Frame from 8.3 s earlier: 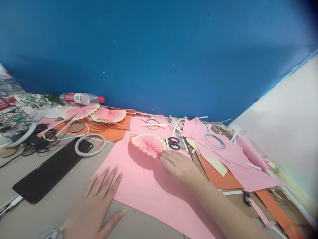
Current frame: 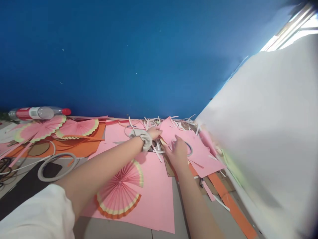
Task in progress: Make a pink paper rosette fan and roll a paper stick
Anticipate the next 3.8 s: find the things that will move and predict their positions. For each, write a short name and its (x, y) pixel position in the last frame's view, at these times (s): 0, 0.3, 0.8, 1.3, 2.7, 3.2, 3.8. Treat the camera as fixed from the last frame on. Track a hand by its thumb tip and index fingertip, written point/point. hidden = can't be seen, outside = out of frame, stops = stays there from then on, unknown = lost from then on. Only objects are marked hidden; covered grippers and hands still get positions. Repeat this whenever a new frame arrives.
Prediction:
black-handled scissors: (150, 145) (150, 145) (150, 145) (150, 145) (150, 145) (150, 145) (153, 131)
rectangular pink paper sheets: (122, 131) (122, 131) (122, 131) (122, 131) (138, 118) (135, 110) (101, 112)
stack of pink paper offcuts: (194, 147) (197, 148) (200, 150) (201, 149) (199, 151) stops
orange paper sheet: (193, 171) (179, 135) (180, 165) (182, 145) (180, 148) (177, 170) (177, 170)
pale yellow paper piece: hidden hidden hidden (188, 145) (187, 144) (168, 147) hidden
left hand: (165, 128)/(164, 127) (177, 137)/(176, 135) (178, 135)/(177, 133) (155, 140)/(155, 136) (130, 114)/(129, 110) (127, 105)/(125, 103) (84, 112)/(72, 78)
right hand: (167, 145)/(174, 137) (175, 142)/(175, 144) (176, 141)/(180, 138) (185, 140)/(185, 144) (183, 140)/(185, 145) (175, 141)/(184, 133) (153, 130)/(153, 125)

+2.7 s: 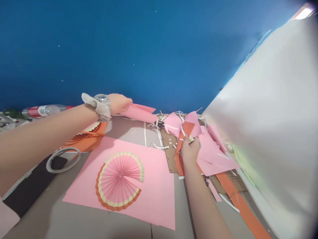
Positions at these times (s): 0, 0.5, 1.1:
rectangular pink paper sheets: (138, 113) (134, 105) (92, 106)
orange paper sheet: (183, 143) (178, 166) (178, 166)
pale yellow paper piece: (191, 139) (169, 142) hidden
left hand: (130, 109)/(129, 105) (125, 99)/(124, 97) (76, 106)/(62, 72)
right hand: (187, 135)/(189, 140) (177, 136)/(187, 127) (155, 125)/(155, 120)

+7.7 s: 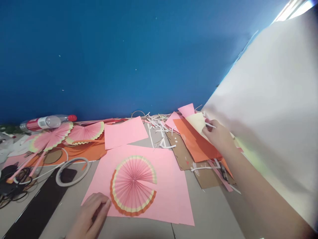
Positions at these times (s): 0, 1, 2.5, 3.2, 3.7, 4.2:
stack of pink paper offcuts: (185, 114) (191, 126) (201, 131) (196, 131) (194, 130) (199, 132)
orange paper sheet: (196, 143) (222, 146) hidden (200, 147) stops
right hand: (205, 127)/(206, 123) (196, 138)/(193, 131) (186, 131)/(186, 127) (199, 122)/(200, 121) (197, 128)/(197, 134) (218, 130)/(221, 120)

